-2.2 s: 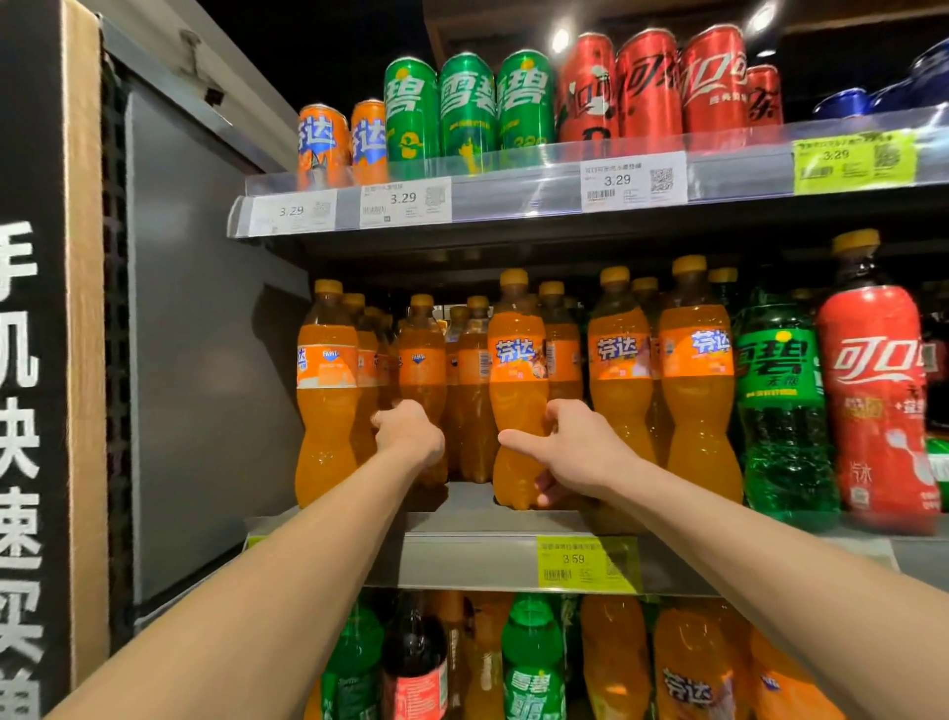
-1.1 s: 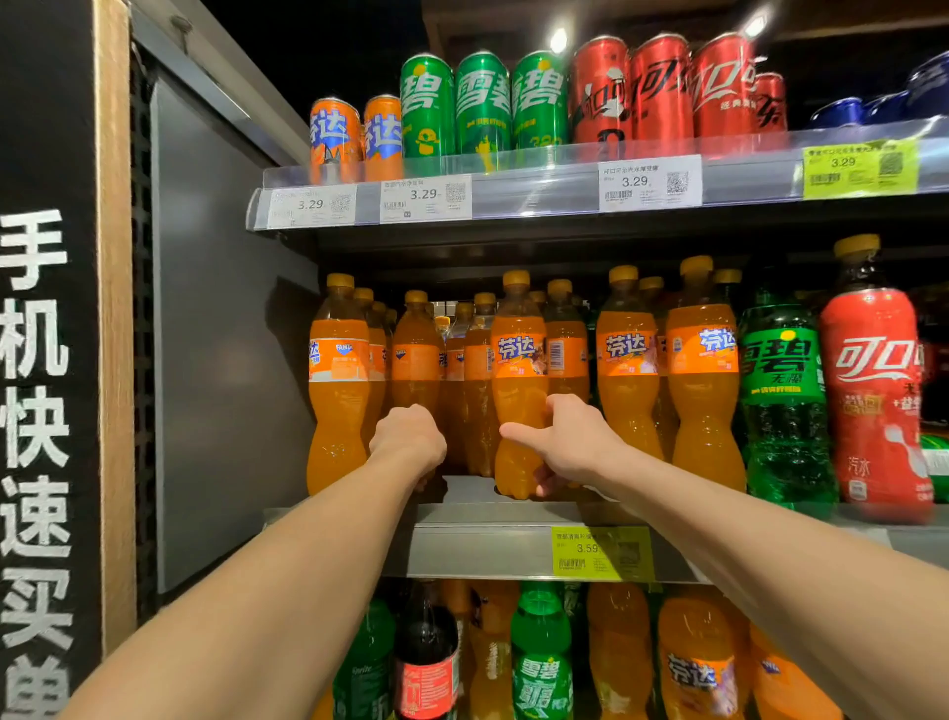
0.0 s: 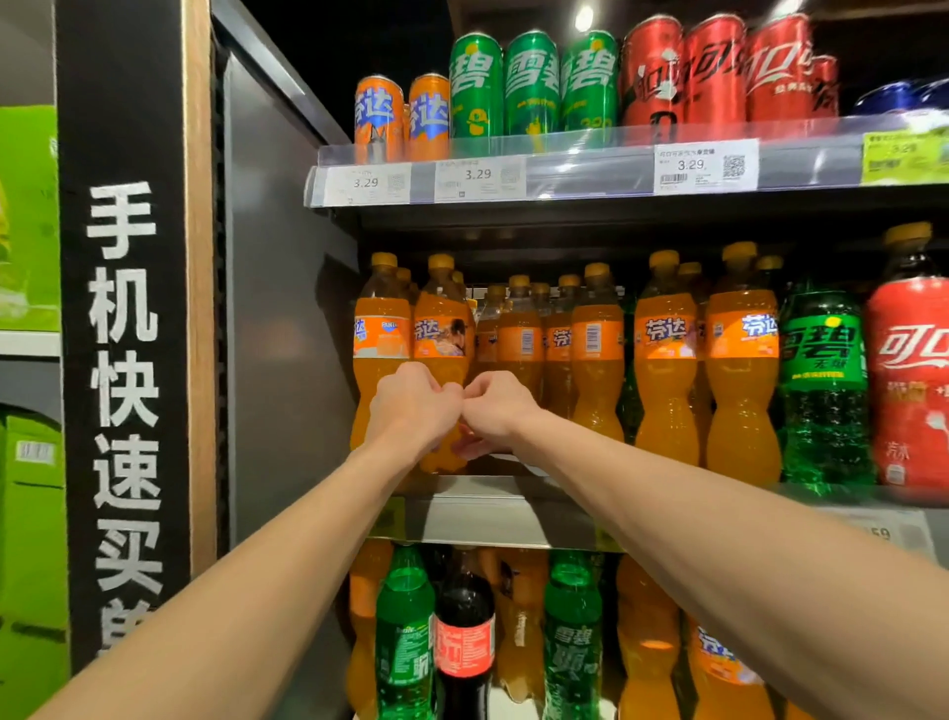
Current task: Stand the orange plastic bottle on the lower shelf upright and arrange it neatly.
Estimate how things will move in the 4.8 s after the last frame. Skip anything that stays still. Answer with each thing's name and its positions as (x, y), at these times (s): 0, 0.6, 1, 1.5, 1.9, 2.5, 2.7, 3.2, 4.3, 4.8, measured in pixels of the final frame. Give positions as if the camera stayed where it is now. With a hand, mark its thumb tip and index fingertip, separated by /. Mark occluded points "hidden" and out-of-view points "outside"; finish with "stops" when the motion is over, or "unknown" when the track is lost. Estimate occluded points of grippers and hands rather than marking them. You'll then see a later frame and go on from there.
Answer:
orange Fanta bottle: (598, 367) (598, 367) (598, 367) (598, 367) (598, 367) (573, 367) (548, 367) (500, 365) stops
orange Fanta bottle: (519, 365) (522, 366) (515, 367) (505, 366) (508, 367) (500, 367) (503, 364) hidden hidden hidden
left hand: (450, 375)/(443, 395) (529, 396)/(523, 395) (526, 405)/(520, 412) (515, 407)/(512, 409) (517, 406)/(517, 399) (516, 413)/(516, 398) (524, 382)/(523, 386) (509, 384)/(503, 399) (543, 375)/(543, 395) (604, 361)/(603, 370)
right hand: (449, 403)/(452, 404) (564, 415)/(560, 416) (538, 426)/(535, 423) (562, 402)/(564, 414) (581, 417)/(570, 371) (557, 406)/(588, 358) (533, 406)/(575, 357) (500, 407)/(509, 400) (533, 433)/(524, 423) (643, 373)/(657, 368)

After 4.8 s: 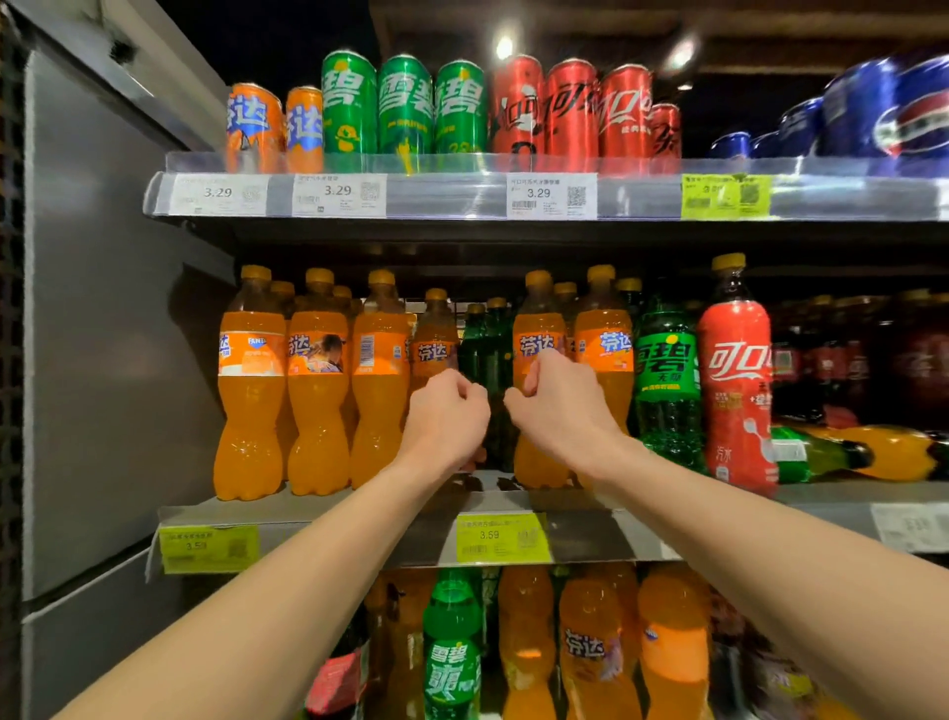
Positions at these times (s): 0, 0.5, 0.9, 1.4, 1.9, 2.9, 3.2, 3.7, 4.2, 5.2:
orange Fanta bottle: (540, 380) (524, 381) (448, 382) stops
orange Fanta bottle: (603, 379) (603, 379) (603, 379) (603, 379) (604, 382) (295, 358) (240, 381) (226, 383) stops
orange Fanta bottle: (569, 356) (569, 356) (569, 356) (569, 356) (569, 356) (569, 356) (569, 356) (569, 356) (569, 356) (559, 382)
left hand: (476, 376)/(479, 385) (522, 410)/(515, 413) (451, 418)/(444, 421) (516, 384)/(519, 389) (616, 394)/(589, 383) (298, 372)/(295, 344) (245, 386)/(213, 354) (229, 401)/(187, 368) (405, 372)/(394, 365) (552, 389)/(553, 424)
right hand: (511, 387)/(524, 383) (523, 419)/(538, 424) (444, 420)/(457, 427) (538, 390)/(532, 385) (620, 386)/(625, 377) (257, 370)/(308, 325) (222, 369)/(243, 373) (208, 378)/(256, 360) (417, 359)/(406, 386) (546, 420)/(588, 412)

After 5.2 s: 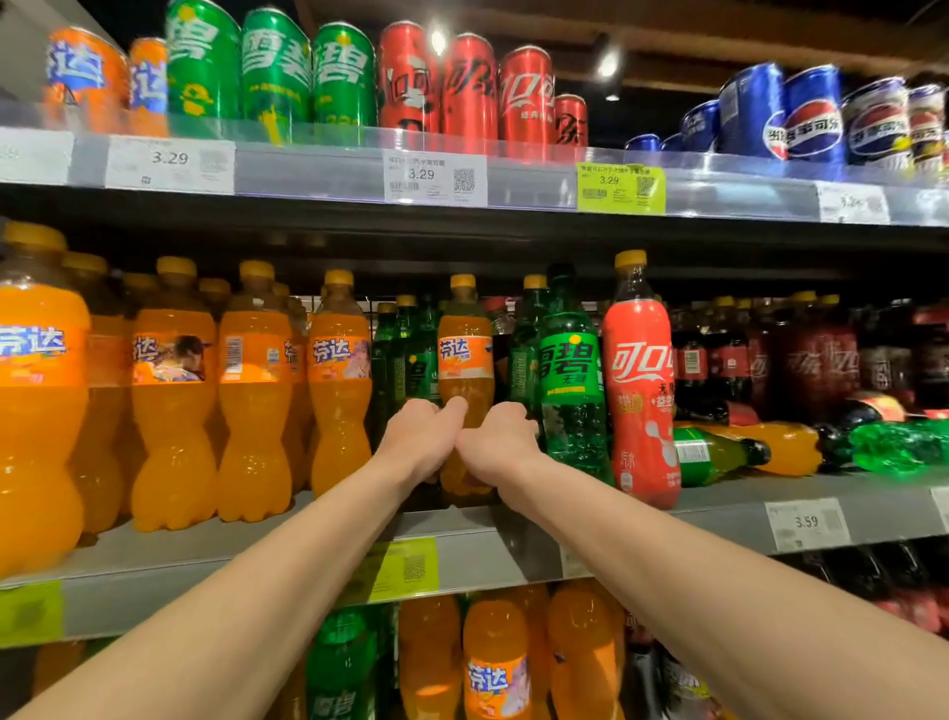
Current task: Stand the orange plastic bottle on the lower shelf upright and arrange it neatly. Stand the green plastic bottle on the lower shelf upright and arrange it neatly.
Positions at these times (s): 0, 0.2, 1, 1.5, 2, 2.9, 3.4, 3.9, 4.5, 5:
orange Fanta bottle: (464, 386) (465, 384) (233, 382) (159, 393) (119, 398) (127, 399) stops
green Sprite bottle with black cap: (572, 389) (572, 389) (572, 389) (572, 389) (572, 389) (478, 463) (492, 393) (528, 392) stops
green Sprite bottle with yellow cap: (529, 371) (529, 371) (529, 371) (529, 371) (529, 371) hidden hidden (435, 469) (413, 421) (433, 385)
left hand: (457, 394)/(460, 433) (462, 391)/(464, 420) (242, 396)/(243, 409) (170, 402)/(110, 362) (178, 394)/(141, 369) (474, 462)/(435, 446) (507, 463)/(467, 434) (416, 473)/(389, 446) (378, 361)/(353, 334) (397, 366)/(397, 364)
right hand: (452, 428)/(499, 418) (446, 421)/(488, 410) (239, 445)/(243, 430) (161, 431)/(187, 418) (171, 439)/(173, 437) (463, 419)/(534, 419) (461, 402)/(512, 383) (503, 424)/(559, 380) (430, 472)/(450, 398) (399, 369)/(456, 372)

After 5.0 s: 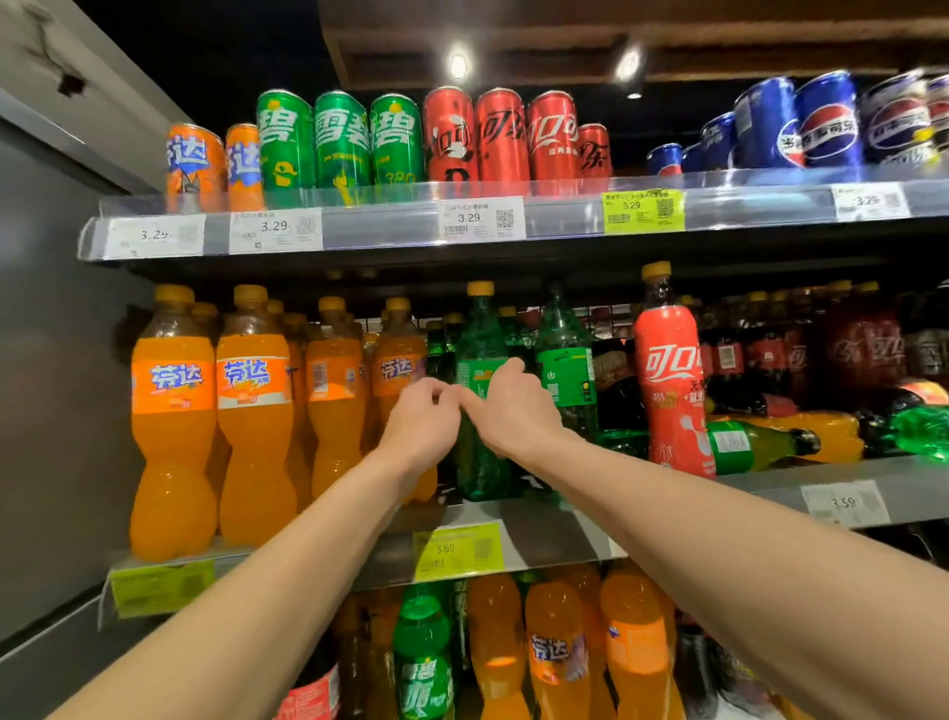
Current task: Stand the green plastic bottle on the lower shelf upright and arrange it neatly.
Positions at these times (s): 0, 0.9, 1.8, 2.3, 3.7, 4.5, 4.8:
orange Fanta bottle: (816, 438) (816, 438) (789, 435) (862, 422) (808, 349) (387, 381) (317, 409)
left hand: (454, 379)/(452, 377) (656, 353)/(668, 366) (781, 376)/(793, 370) (825, 389)/(824, 396) (866, 384)/(761, 347) (404, 407)/(354, 370) (378, 370)/(350, 342)
right hand: (455, 382)/(504, 380) (675, 362)/(679, 394) (823, 436)/(790, 412) outside/(912, 389) (747, 449)/(749, 426) (359, 448)/(371, 439) (284, 465)/(334, 475)

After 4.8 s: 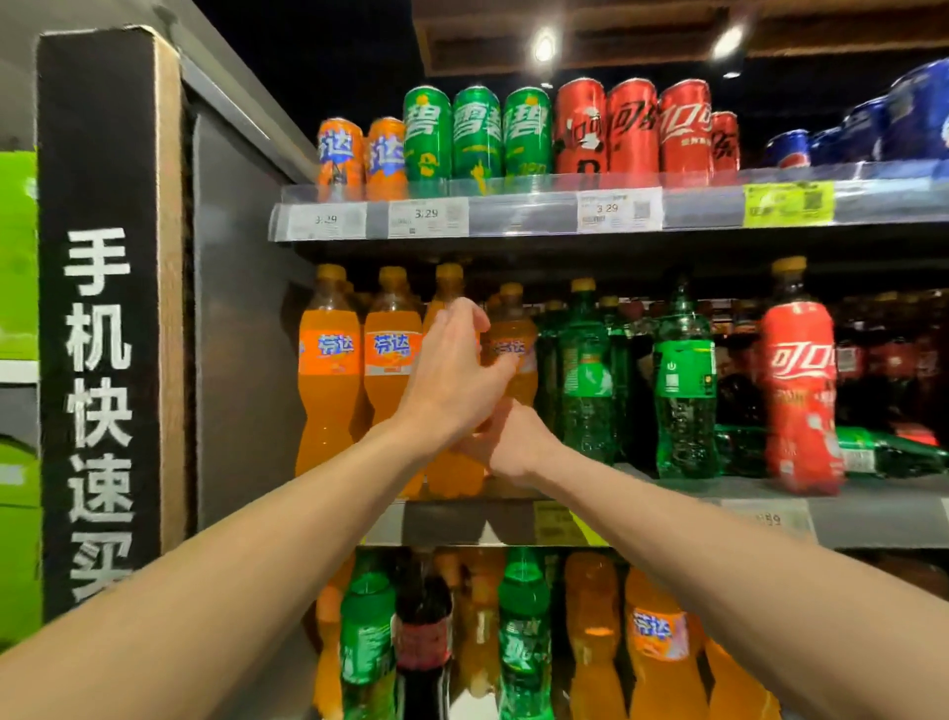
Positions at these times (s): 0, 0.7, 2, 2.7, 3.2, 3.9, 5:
green Sprite bottle with black cap: (685, 379) (684, 379) (707, 381) stops
green Sprite bottle with yellow cap: (586, 379) (588, 383) (587, 378) (527, 379) stops
left hand: (515, 349)/(491, 322) (612, 399)/(565, 379) (618, 416)/(564, 406) (562, 414)/(506, 383) (557, 412)/(504, 390) (558, 412)/(513, 399) (561, 415)/(520, 406)
right hand: (430, 428)/(458, 442) (664, 382)/(716, 335) (675, 399)/(745, 333) (565, 419)/(590, 427) (545, 411)/(574, 411) (533, 418)/(556, 422) (541, 419)/(560, 412)

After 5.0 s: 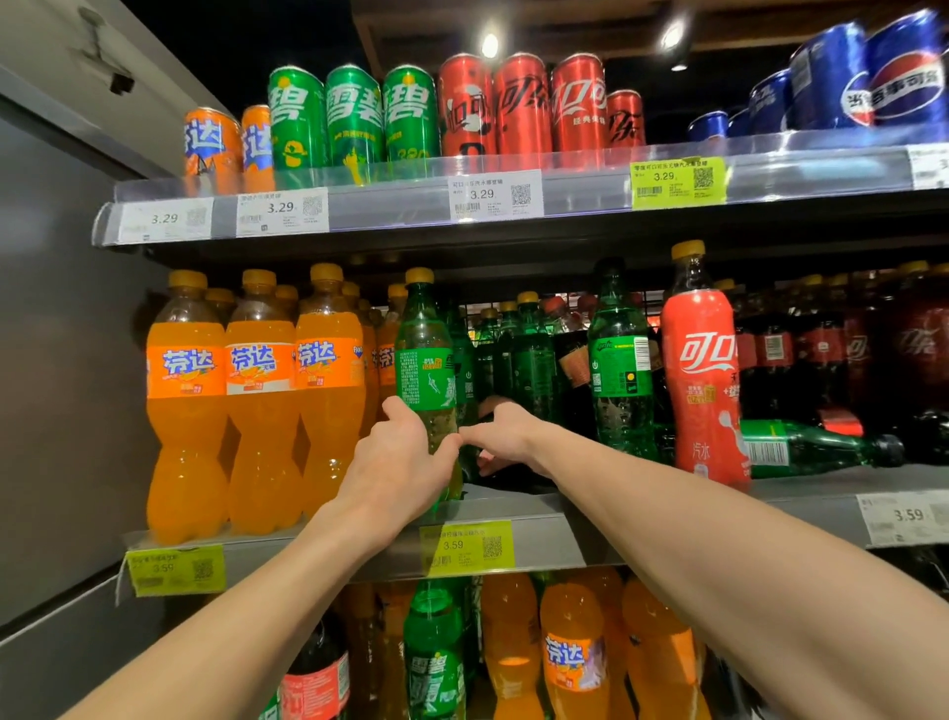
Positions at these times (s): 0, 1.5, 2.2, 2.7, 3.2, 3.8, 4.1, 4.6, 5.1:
green Sprite bottle with black cap: (620, 379) (620, 379) (620, 379) (620, 379) (620, 379) (618, 379) (609, 382) (525, 386) (521, 388)
green Sprite bottle with yellow cap: (426, 389) (452, 386) stops
dark green bottle with yellow cap: (532, 383) (504, 382) (498, 382) (497, 383) (504, 384) (504, 384) (504, 384) (504, 384) hidden
left hand: (458, 427)/(413, 419) (477, 423)/(432, 426) (476, 423)/(432, 425) (476, 423)/(430, 429) (491, 403)/(459, 389) (631, 447)/(597, 422) (619, 451)/(593, 430) (538, 461)/(525, 442) (602, 430)/(607, 403)
right hand: (452, 429)/(480, 420) (485, 431)/(506, 425) (486, 436)/(511, 431) (476, 429)/(527, 422) (538, 399)/(543, 409) (613, 390)/(631, 348) (597, 403)/(634, 367) (520, 432)/(551, 427) (592, 390)/(577, 398)

